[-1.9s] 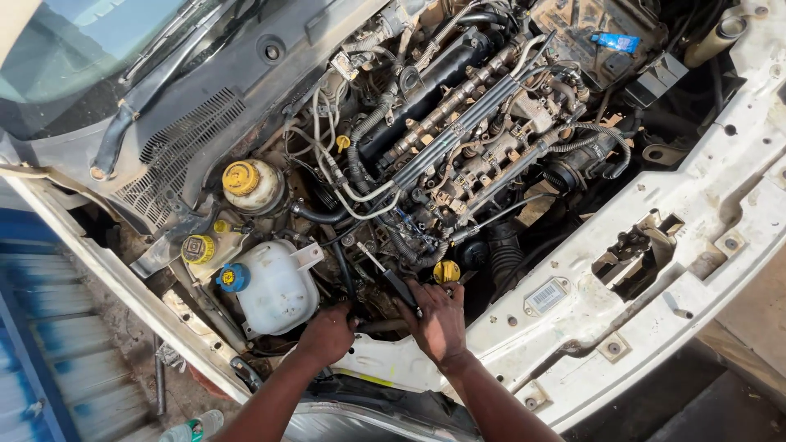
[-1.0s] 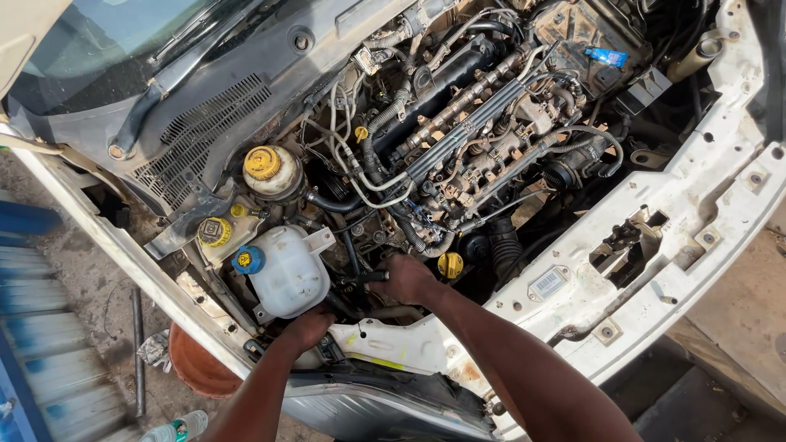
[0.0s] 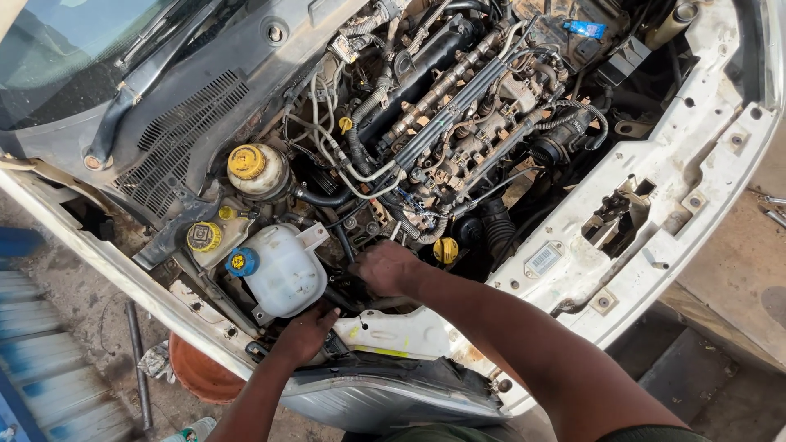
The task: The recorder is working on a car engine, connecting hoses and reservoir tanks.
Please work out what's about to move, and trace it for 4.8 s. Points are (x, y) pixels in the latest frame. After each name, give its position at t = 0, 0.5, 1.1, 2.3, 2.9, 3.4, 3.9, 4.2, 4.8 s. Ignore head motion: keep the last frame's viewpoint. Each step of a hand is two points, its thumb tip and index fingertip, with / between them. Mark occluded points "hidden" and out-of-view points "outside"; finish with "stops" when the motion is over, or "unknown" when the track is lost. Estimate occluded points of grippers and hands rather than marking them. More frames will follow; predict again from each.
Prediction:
ratchet wrench with black handle: (389, 243) (390, 291) (389, 242) (406, 248) (416, 256) (411, 245) (387, 235) (415, 254) (403, 238)
left hand: (334, 316)/(325, 310) (293, 328)/(286, 318) (288, 326)/(281, 320) (287, 321)/(281, 317) stops
right hand: (362, 284)/(360, 268) (358, 269)/(364, 270) (361, 284)/(368, 272) (367, 288)/(377, 276) (364, 282)/(365, 263) (360, 276)/(373, 273) (371, 275)/(378, 268) stops

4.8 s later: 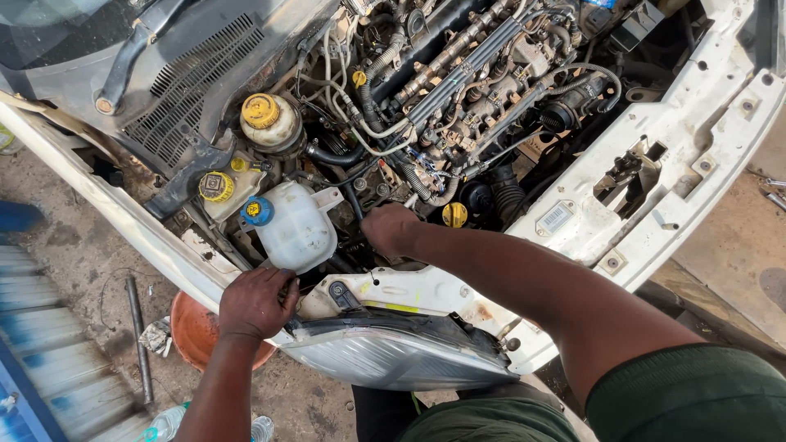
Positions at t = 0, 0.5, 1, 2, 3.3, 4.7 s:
ratchet wrench with black handle: (407, 206) (405, 207) (403, 207) (393, 192) (373, 241) (539, 265)
left hand: (295, 281)/(288, 277) (293, 281)/(287, 277) (295, 282)/(287, 278) (296, 280)/(289, 273) (285, 291)/(278, 283) (263, 242)/(242, 210)
right hand: (373, 239)/(379, 236) (363, 242)/(375, 235) (378, 248)/(382, 244) (377, 240)/(383, 234) (373, 257)/(390, 243) (524, 281)/(551, 255)

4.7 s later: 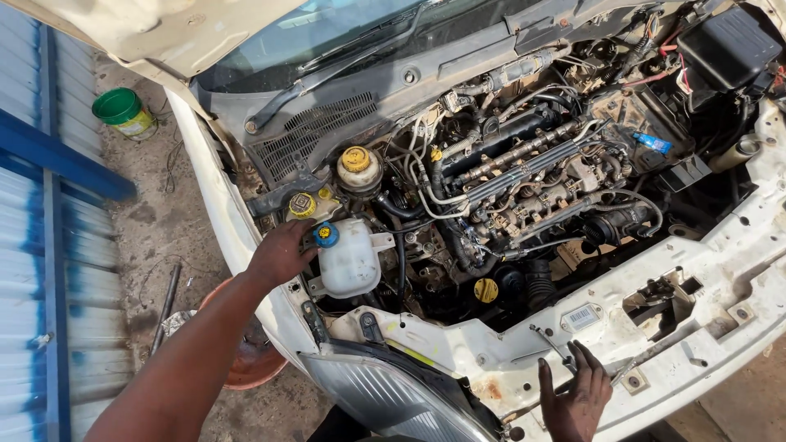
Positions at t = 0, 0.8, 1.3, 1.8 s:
ratchet wrench with black handle: (556, 350) (553, 328) stops
white coolant reservoir with blue cap: (348, 258) (334, 245) stops
right hand: (538, 364)/(570, 346) (335, 298)/(375, 243) (364, 216)/(375, 201) (371, 219)/(379, 209)

